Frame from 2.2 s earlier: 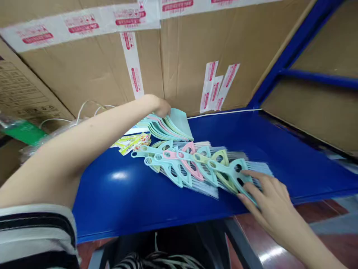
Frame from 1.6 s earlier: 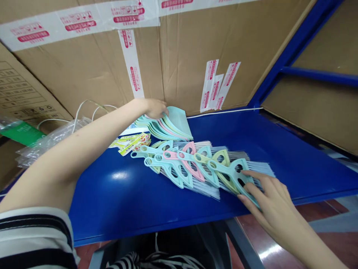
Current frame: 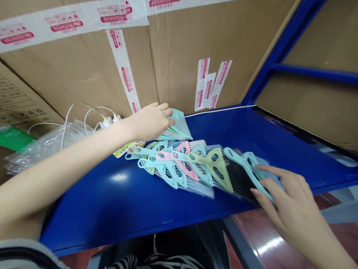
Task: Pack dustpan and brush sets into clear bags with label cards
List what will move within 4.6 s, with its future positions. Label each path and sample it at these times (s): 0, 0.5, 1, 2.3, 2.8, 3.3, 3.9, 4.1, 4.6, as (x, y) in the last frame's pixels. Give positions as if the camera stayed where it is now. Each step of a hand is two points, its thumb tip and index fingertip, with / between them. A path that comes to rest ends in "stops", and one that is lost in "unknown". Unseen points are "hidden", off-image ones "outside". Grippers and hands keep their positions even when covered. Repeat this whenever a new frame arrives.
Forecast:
light blue hand brush: (255, 170) (223, 167) (216, 165) stops
light blue dustpan: (179, 123) (175, 122) (175, 122) (175, 122) (201, 126) (192, 120) (188, 118) stops
left hand: (165, 127)/(169, 126) (136, 171)/(142, 143) (138, 158)/(148, 153) (139, 151)/(148, 143) (149, 146)/(162, 145) (147, 148)/(158, 145) (146, 144)/(147, 139) (145, 144)/(145, 139) unknown
right hand: (252, 187)/(251, 191) (234, 174)/(229, 153) (226, 170)/(217, 152) (227, 150)/(216, 141) (206, 137)/(205, 141) (180, 122)/(179, 123) (178, 127)/(172, 118) (180, 128)/(173, 119) (181, 126)/(173, 120)

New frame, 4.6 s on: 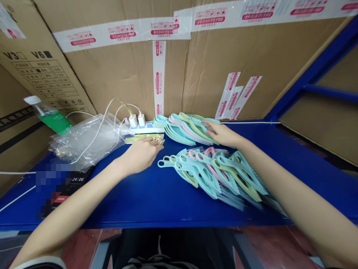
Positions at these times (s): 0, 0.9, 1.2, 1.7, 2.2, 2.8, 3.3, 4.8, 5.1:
light blue dustpan: (209, 125) (215, 131) stops
pile of pastel brushes: (214, 173) (221, 171) (223, 167) (227, 167) (222, 164) stops
right hand: (204, 131)/(196, 124) (199, 177)/(199, 151) (200, 167)/(202, 144) (178, 163)/(171, 153) (155, 166)/(159, 168) (159, 167)/(162, 172) (163, 167)/(167, 170) (180, 164)/(169, 152) (172, 165)/(166, 157)

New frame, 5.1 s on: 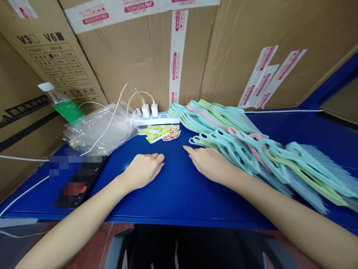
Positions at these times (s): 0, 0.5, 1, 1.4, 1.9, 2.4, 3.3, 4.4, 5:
light blue dustpan: (239, 120) (239, 120) (239, 120) (239, 120) (239, 120) (239, 120) hidden (179, 153) (179, 165)
left hand: (162, 163)/(156, 168) (160, 163)/(160, 162) (160, 163)/(164, 157) (161, 162)/(164, 159) (160, 161)/(164, 158) (159, 161)/(167, 157) unknown
right hand: (193, 155)/(184, 148) (189, 158)/(184, 154) (189, 158)/(183, 153) (189, 158)/(185, 155) (189, 159)/(186, 156) (189, 158)/(186, 156) (189, 159)/(185, 160) (179, 175)/(177, 168) (238, 200)/(234, 207)

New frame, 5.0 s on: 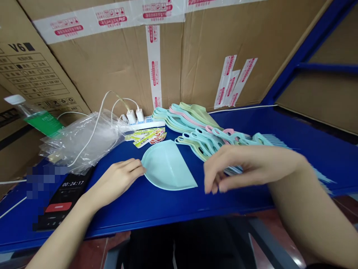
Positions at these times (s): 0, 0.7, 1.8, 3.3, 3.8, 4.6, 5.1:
light blue hand brush: (263, 140) (269, 148) (187, 143) (173, 188) (174, 185) (170, 184) (169, 183)
light blue dustpan: (167, 167) (172, 177) (180, 184) (174, 200) (177, 199) (174, 196) (174, 195)
left hand: (142, 171)/(144, 176) (146, 182)/(150, 188) (151, 188)/(148, 176) (149, 192)/(137, 185) (148, 191)/(138, 184) (143, 172)/(139, 185) (143, 172)/(138, 185)
right hand: (212, 189)/(211, 196) (251, 140)/(247, 142) (166, 163)/(161, 164) (153, 179)/(144, 178) (166, 198)/(149, 175) (161, 199)/(144, 175) (158, 201)/(144, 174)

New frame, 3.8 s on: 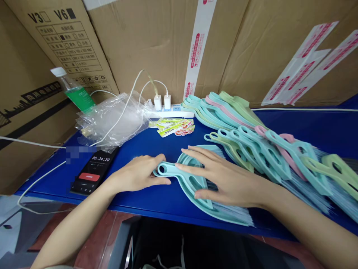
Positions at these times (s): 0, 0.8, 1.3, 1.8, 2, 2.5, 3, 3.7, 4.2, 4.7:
light blue hand brush: (201, 183) (197, 181) (197, 181) (197, 181) (197, 181) (195, 182) (194, 181) (194, 181) (196, 184) (196, 184)
yellow-green label card: hidden hidden hidden hidden hidden hidden hidden (167, 129) (193, 159) (210, 178)
left hand: (171, 182)/(161, 173) (169, 163)/(162, 174) (169, 162)/(161, 173) (167, 163)/(162, 173) (166, 163)/(161, 172) (166, 164)/(159, 174) (165, 147)/(165, 144) (158, 137)/(162, 138) (170, 137)/(176, 143) (184, 148)/(185, 153)
right hand: (191, 195)/(174, 166) (186, 195)/(169, 165) (183, 196)/(168, 164) (185, 198)/(168, 167) (186, 201)/(168, 168) (189, 208)/(169, 168) unknown

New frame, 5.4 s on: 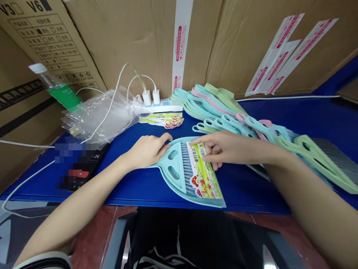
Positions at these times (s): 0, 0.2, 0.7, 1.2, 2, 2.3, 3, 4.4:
left hand: (168, 146)/(168, 143) (168, 146)/(168, 144) (168, 146)/(167, 143) (168, 146)/(167, 144) (168, 147)/(166, 145) (168, 147)/(166, 145) (168, 147)/(166, 145) (142, 146)/(142, 152)
right hand: (199, 159)/(184, 148) (199, 159)/(184, 146) (202, 160)/(184, 144) (202, 161)/(183, 149) (198, 163)/(184, 148) (196, 161)/(182, 147) (192, 144)/(182, 140) (202, 137)/(193, 143)

